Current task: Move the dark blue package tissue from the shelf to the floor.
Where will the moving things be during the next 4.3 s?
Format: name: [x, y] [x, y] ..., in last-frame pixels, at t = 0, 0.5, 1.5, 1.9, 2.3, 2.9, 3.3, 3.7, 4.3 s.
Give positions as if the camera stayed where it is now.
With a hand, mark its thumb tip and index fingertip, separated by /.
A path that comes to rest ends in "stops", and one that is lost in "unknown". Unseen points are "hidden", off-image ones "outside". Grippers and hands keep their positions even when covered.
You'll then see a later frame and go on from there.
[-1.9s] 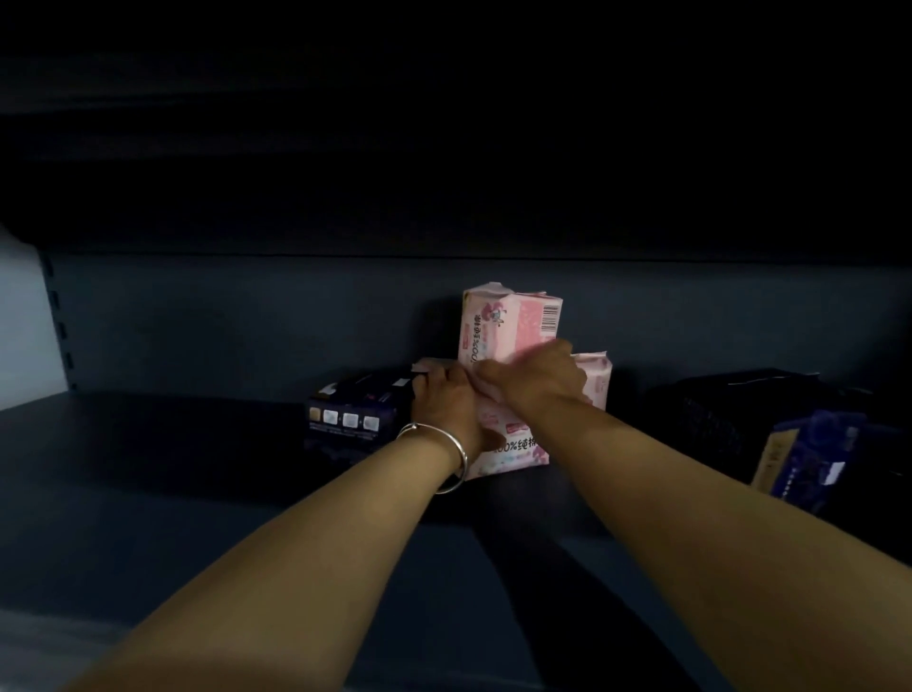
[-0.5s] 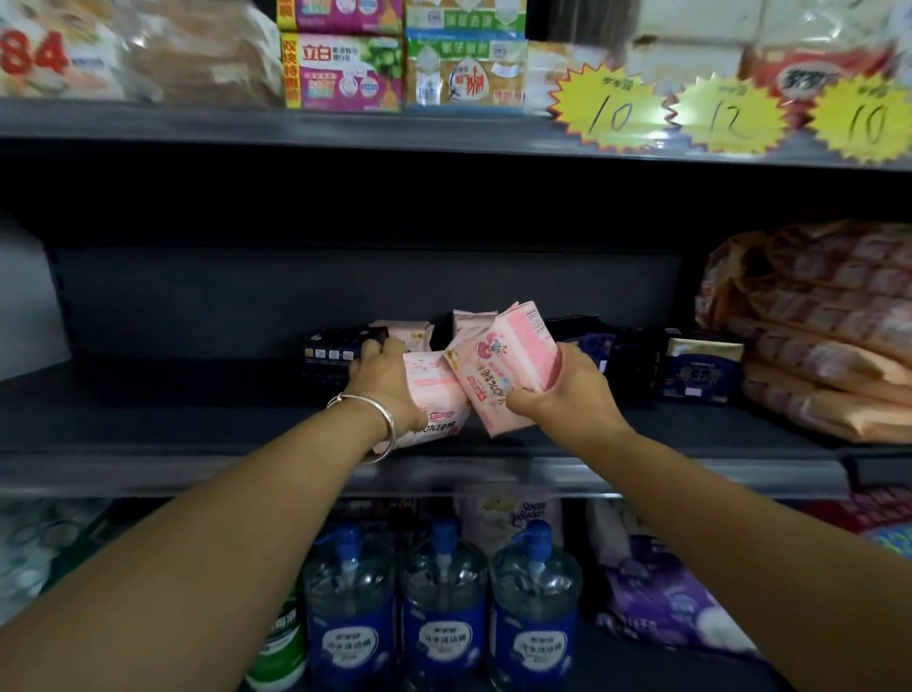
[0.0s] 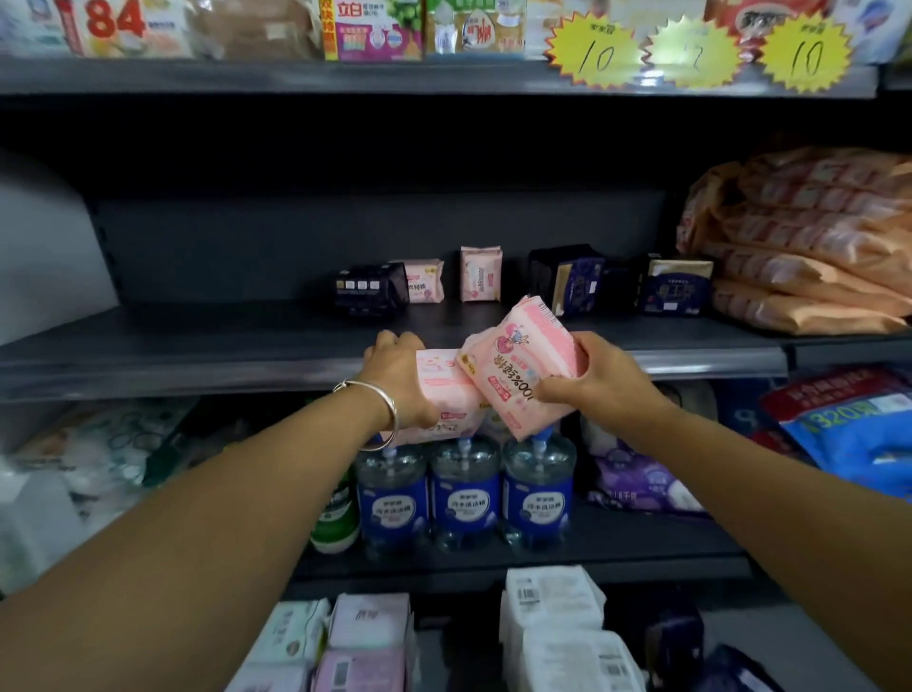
pink tissue pack: [439, 397] [457, 546] outside outside outside [130, 659] outside outside outside
pink tissue pack: [519, 365] [544, 516] outside outside [338, 659] [199, 588] [178, 601] [163, 615] [165, 635]
left hand: [435, 418]/[421, 354] [452, 578]/[446, 499] outside outside/[391, 668] outside/[256, 645] outside/[121, 616] outside/[131, 660] outside/[126, 665] outside/[119, 670]
right hand: [529, 388]/[548, 348] [569, 558]/[569, 497] outside/[617, 680] outside/[509, 644] [339, 685]/[346, 607] [191, 612]/[223, 546] [175, 623]/[207, 564] [164, 644]/[186, 580] [170, 646]/[190, 611]

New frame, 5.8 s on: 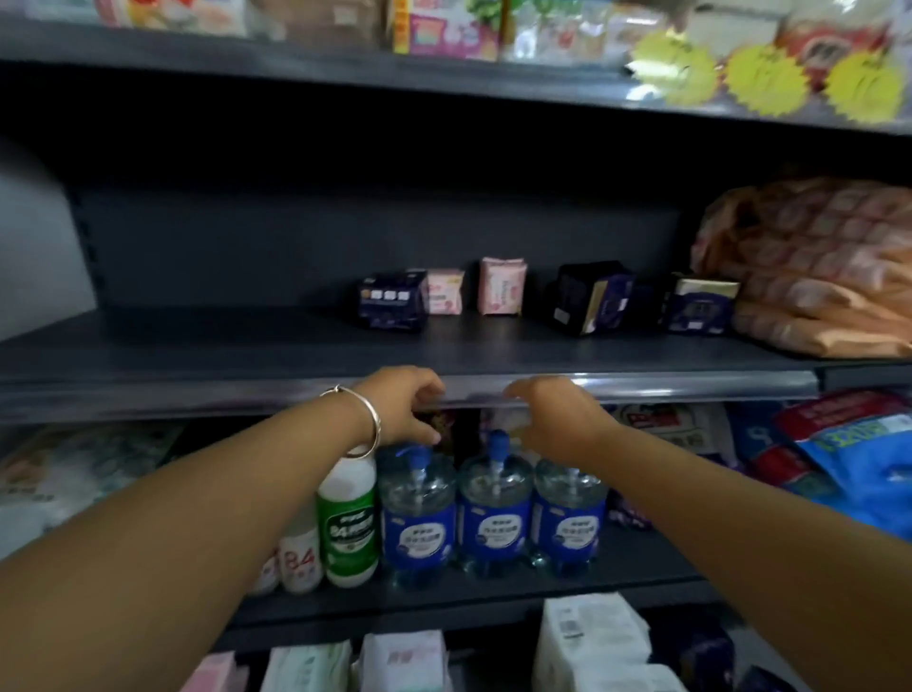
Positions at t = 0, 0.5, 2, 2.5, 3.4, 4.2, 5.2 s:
pink tissue pack: [445, 291] [445, 291] [450, 288] [456, 281] [463, 305] outside outside
pink tissue pack: [502, 285] [502, 285] [499, 289] [504, 292] [536, 312] outside outside
left hand: [438, 438]/[442, 388] [478, 336]/[474, 302] [447, 300]/[461, 276] [470, 302]/[476, 274] [460, 327]/[479, 277] outside outside
right hand: [525, 420]/[504, 388] [530, 338]/[519, 318] [503, 292]/[501, 259] [501, 306]/[498, 271] [531, 339]/[538, 282] outside/[308, 612] outside/[174, 690]

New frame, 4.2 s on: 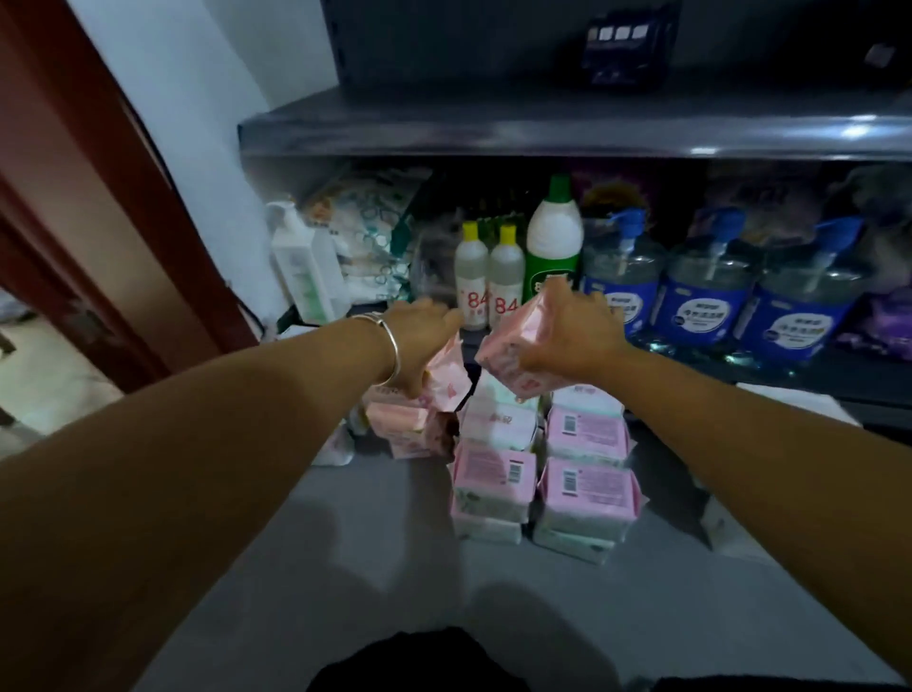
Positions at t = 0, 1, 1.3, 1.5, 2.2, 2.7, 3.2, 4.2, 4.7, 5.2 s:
pink tissue pack: [435, 374] [394, 468] [389, 483] [389, 483] [389, 483] [389, 483] hidden hidden hidden hidden
pink tissue pack: [524, 347] [396, 387] [384, 409] [379, 442] [384, 452] [396, 456] hidden hidden hidden hidden
left hand: [421, 388]/[450, 329] [411, 467]/[420, 454] [366, 478]/[383, 460] [339, 495]/[354, 481] [339, 476]/[347, 465] [401, 432]/[409, 408] [637, 317]/[651, 281] [886, 52]/[891, 0] [795, 50]/outside [744, 39]/outside
right hand: [511, 356]/[544, 303] [405, 402]/[432, 357] [391, 430]/[416, 385] [385, 463]/[415, 412] [403, 470]/[412, 419] [461, 443]/[471, 387] [728, 320]/[710, 289] outside [911, 2]/outside outside

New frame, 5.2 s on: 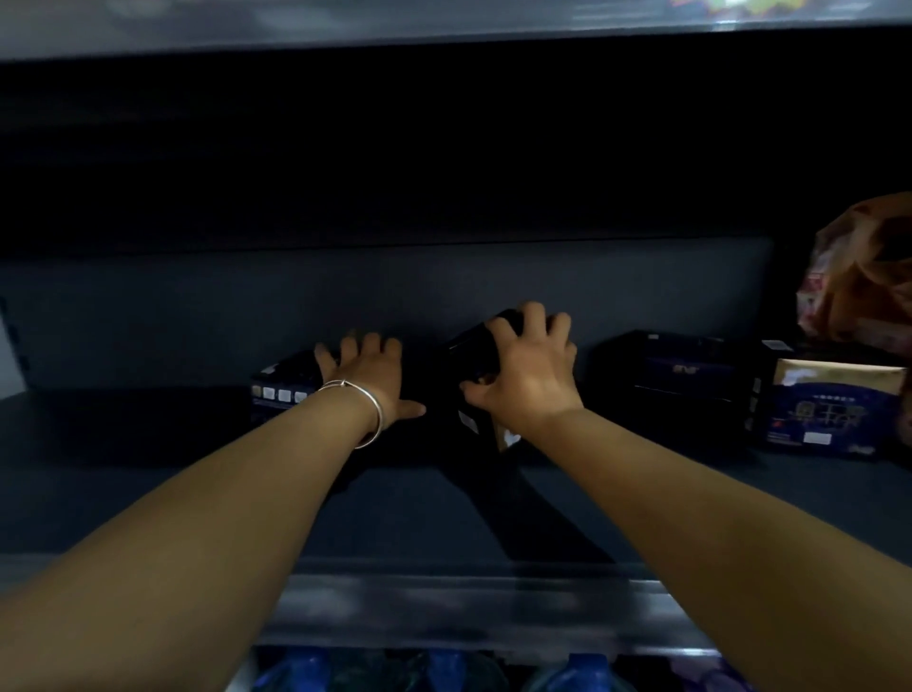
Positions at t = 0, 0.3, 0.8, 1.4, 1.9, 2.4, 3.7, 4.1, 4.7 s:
dark blue tissue pack with white icons: [295, 388] [295, 388] [322, 396] [393, 384] [465, 592] outside outside outside outside
dark blue tissue pack with gold stripe: [499, 382] [450, 390] [451, 391] [513, 385] [705, 627] hidden outside outside outside
left hand: [422, 404]/[392, 336] [387, 390]/[324, 331] [358, 412]/[321, 349] [431, 407]/[376, 338] [531, 605]/[448, 415] outside outside outside outside
right hand: [462, 378]/[489, 322] [415, 371]/[454, 325] [425, 390]/[454, 328] [484, 374]/[532, 303] [668, 594]/[747, 423] unknown

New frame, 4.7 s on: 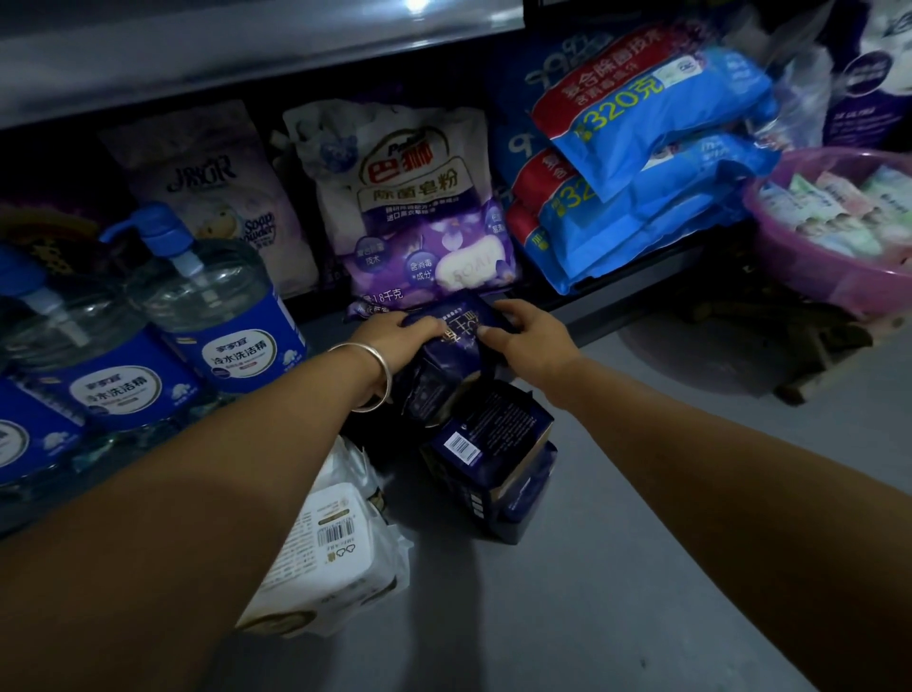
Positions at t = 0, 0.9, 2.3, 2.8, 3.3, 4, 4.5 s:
dark blue tissue pack with white icons: [449, 350] [470, 402] [467, 379] stops
left hand: [446, 328]/[434, 334] [443, 378]/[444, 365] [414, 280]/[420, 256] outside outside outside outside
right hand: [478, 330]/[489, 306] [520, 385]/[514, 378] [469, 274]/[457, 246] outside outside outside outside

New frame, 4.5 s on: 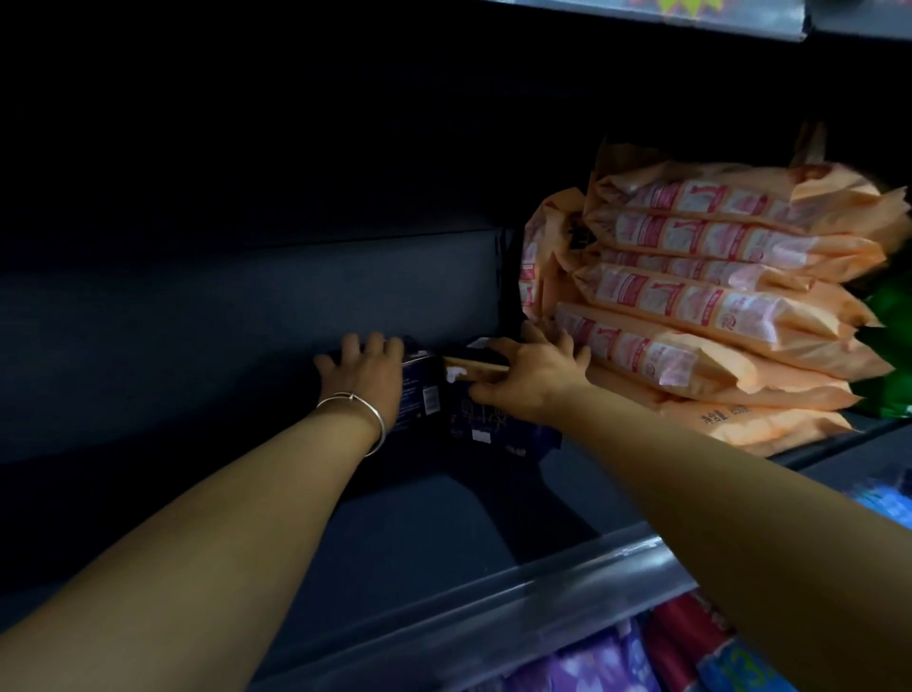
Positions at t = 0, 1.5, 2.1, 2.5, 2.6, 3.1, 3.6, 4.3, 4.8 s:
dark blue tissue pack: [403, 388] [389, 457] outside outside outside hidden outside outside outside
dark blue tissue pack with gold stripe: [499, 399] [528, 421] outside hidden hidden hidden hidden hidden hidden
left hand: [377, 386]/[398, 336] [435, 450]/[357, 387] outside outside outside unknown
right hand: [470, 389]/[483, 343] [506, 409]/[537, 341] outside outside outside unknown

